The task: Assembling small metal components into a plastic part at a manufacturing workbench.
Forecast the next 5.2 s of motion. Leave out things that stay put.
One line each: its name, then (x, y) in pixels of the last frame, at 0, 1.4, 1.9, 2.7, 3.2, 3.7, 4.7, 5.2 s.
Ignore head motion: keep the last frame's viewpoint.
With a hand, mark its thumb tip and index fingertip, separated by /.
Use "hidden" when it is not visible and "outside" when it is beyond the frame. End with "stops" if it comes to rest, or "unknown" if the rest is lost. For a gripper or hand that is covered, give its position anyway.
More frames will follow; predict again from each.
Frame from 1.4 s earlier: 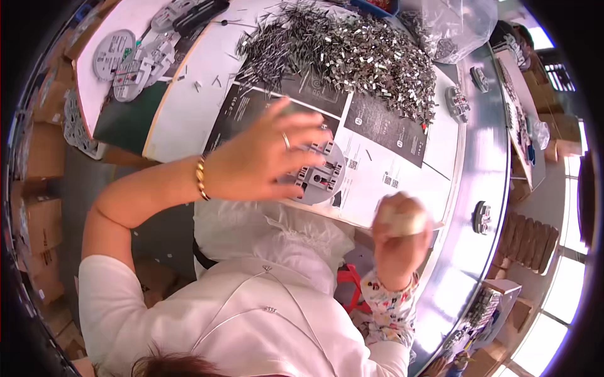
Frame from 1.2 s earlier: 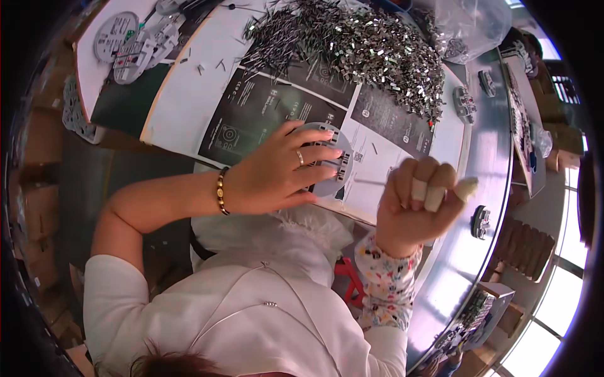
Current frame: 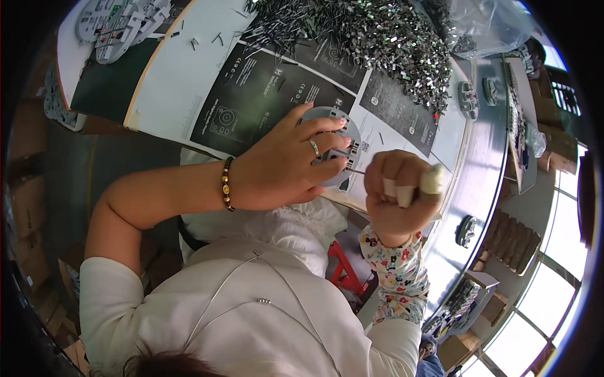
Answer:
round gray plastic part: (327, 146) (443, 328) hidden hidden hidden hidden hidden hidden
round gray plastic part: hidden (360, 356) (395, 215) (324, 142) (324, 138) (336, 145) (323, 147) (324, 149)
left hand: (318, 184)/(342, 164) (382, 215)/(395, 217) (368, 224)/(411, 175) (316, 169)/(340, 141) (337, 130)/(352, 108) (355, 134)/(364, 135) (329, 159)/(328, 159) (332, 158)/(330, 157)
right hand: (431, 175)/(401, 202) (369, 367)/(366, 369) (416, 213)/(413, 193) (415, 123)/(409, 103) (394, 119)/(389, 101) (375, 143)/(383, 135) (356, 188)/(353, 178) (355, 172)/(357, 167)

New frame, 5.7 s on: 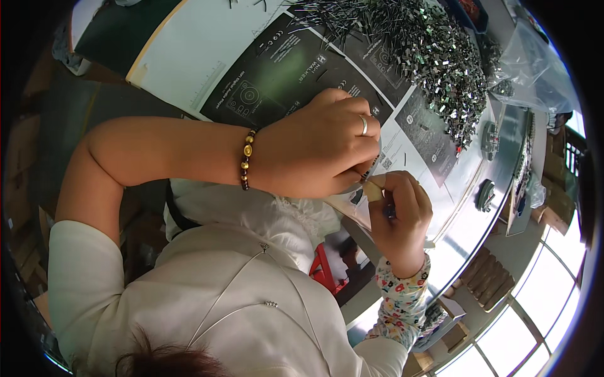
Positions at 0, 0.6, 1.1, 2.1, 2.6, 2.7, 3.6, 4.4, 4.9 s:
small thin screwdriver: hidden hidden hidden (429, 165) (433, 171) (429, 175) (415, 189) (389, 190) (387, 189)
left hand: (350, 166)/(352, 167) (352, 161)/(354, 163) (373, 115)/(371, 115) (373, 64)/(384, 68) (374, 130)/(386, 129) (370, 145)/(382, 143) (341, 153)/(350, 156) (347, 157)/(351, 159) (347, 162)/(350, 161)
right hand: (375, 190)/(376, 185) (371, 189)/(368, 182) (369, 180)/(371, 172) (424, 161)/(427, 152) (422, 165)/(426, 154) (416, 172)/(421, 159) (402, 183)/(403, 173) (372, 169)/(367, 160) (370, 172)/(367, 164)

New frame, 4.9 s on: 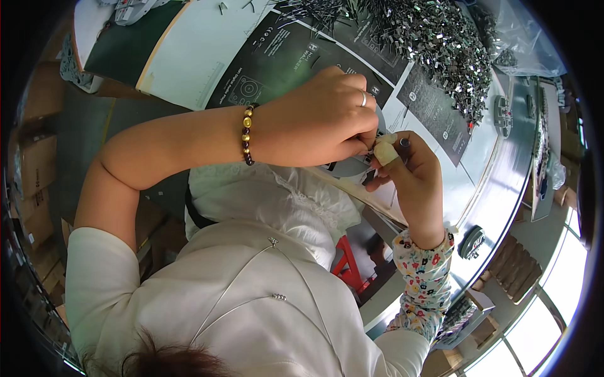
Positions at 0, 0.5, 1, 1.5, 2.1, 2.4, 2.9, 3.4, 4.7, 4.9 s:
round gray plastic part: (351, 139) (356, 133) (352, 134) (350, 134) (347, 134) (348, 136) (347, 136) (340, 137) (398, 339) (398, 339)
round gray plastic part: (470, 242) (470, 242) (470, 242) (470, 242) (470, 242) (470, 242) (470, 242) (470, 242) (421, 304) (423, 300)
small thin screwdriver: (399, 170) (396, 164) (392, 158) (389, 152) (401, 159) (398, 160) (402, 172) hidden hidden hidden
left hand: (354, 144)/(356, 142) (346, 157)/(353, 153) (347, 154)/(347, 149) (349, 159)/(354, 153) (337, 174)/(362, 152) (339, 178)/(362, 153) (339, 178)/(365, 155) (328, 183)/(359, 152) (405, 307)/(424, 301) (407, 302)/(428, 297)
right hand: (380, 153)/(376, 146) (379, 172)/(374, 152) (375, 170)/(375, 158) (377, 163)/(376, 156) (472, 150)/(442, 191) (467, 138)/(437, 188) (436, 164)/(413, 191) (407, 179)/(389, 182) (363, 355)/(362, 354) (393, 350)/(396, 348)

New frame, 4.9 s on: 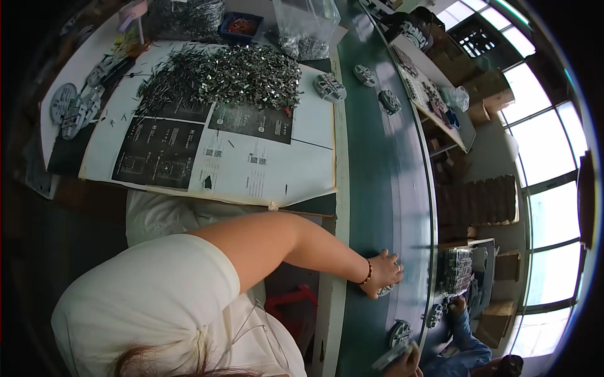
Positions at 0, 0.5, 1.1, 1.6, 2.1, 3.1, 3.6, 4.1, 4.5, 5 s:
round gray plastic part: (392, 356) (271, 176) (218, 164) (195, 155) (181, 148) (187, 153) (189, 158) (185, 155) (183, 155) (179, 154)
round gray plastic part: (387, 280) (154, 137) (116, 136) stops
left hand: (374, 293)/(393, 276) (161, 164)/(164, 126) (208, 190)/(230, 155) (205, 140)/(211, 120) (209, 122)/(220, 122) (201, 169)/(199, 166) (205, 170)/(199, 165) (205, 163)/(201, 160) stops
right hand: (407, 346)/(409, 342) (275, 159)/(259, 145) (248, 120)/(239, 112) (253, 117)/(246, 108) (224, 121)/(216, 105) (218, 199)/(207, 188) (222, 180)/(214, 169) (225, 173)/(224, 165) (227, 173)/(225, 168) (227, 172)/(217, 164)

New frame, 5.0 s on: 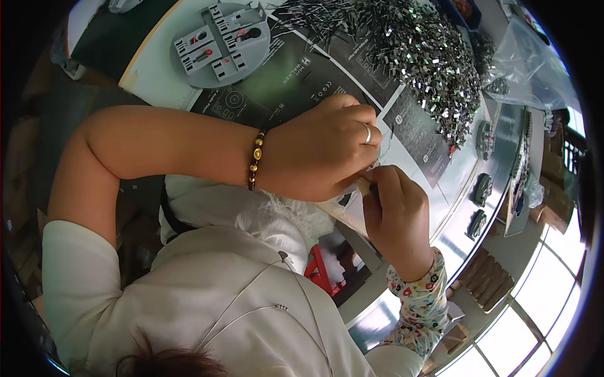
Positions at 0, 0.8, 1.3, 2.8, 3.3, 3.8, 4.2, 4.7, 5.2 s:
left hand: (358, 167)/(358, 167) (386, 131)/(394, 131) (368, 76)/(371, 81) (345, 158)/(350, 163) (347, 160)/(347, 161) (351, 161)/(350, 163) (348, 162)/(348, 164) (341, 170)/(345, 167) (339, 178)/(343, 174)
right hand: (371, 192)/(369, 179) (363, 180)/(364, 172) (414, 110)/(414, 99) (379, 178)/(375, 171) (375, 168)/(370, 164) (372, 171)/(367, 167) (372, 172)/(366, 169) (369, 189)/(369, 181) (359, 193)/(361, 183)

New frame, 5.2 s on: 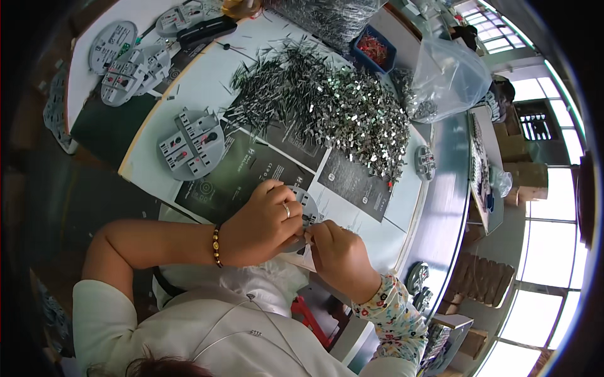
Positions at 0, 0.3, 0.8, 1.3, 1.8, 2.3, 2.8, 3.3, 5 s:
round gray plastic part: (292, 219) (291, 218) (289, 218) (289, 218) (290, 218) (300, 227) (377, 373) hidden hidden
round gray plastic part: (422, 300) (422, 300) (422, 300) (422, 300) (422, 300) (422, 300) (422, 300) (425, 318) (294, 212)
small thin screwdriver: hidden hidden (357, 248) (325, 233) (324, 248) (390, 269) hidden hidden hidden
left hand: (293, 234)/(294, 230) (294, 233)/(295, 230) (282, 248)/(297, 233) (281, 249)/(304, 232) (283, 252)/(305, 232) (301, 267)/(320, 243) (325, 264)/(344, 256) (341, 266)/(353, 259) (325, 159)/(336, 161)
right hand: (313, 243)/(312, 235) (315, 241)/(316, 233) (388, 232)/(375, 250) (369, 208)/(360, 238) (361, 255)/(353, 272) (372, 266)/(361, 248) outside (434, 315)/(435, 312) (417, 171)/(416, 159)

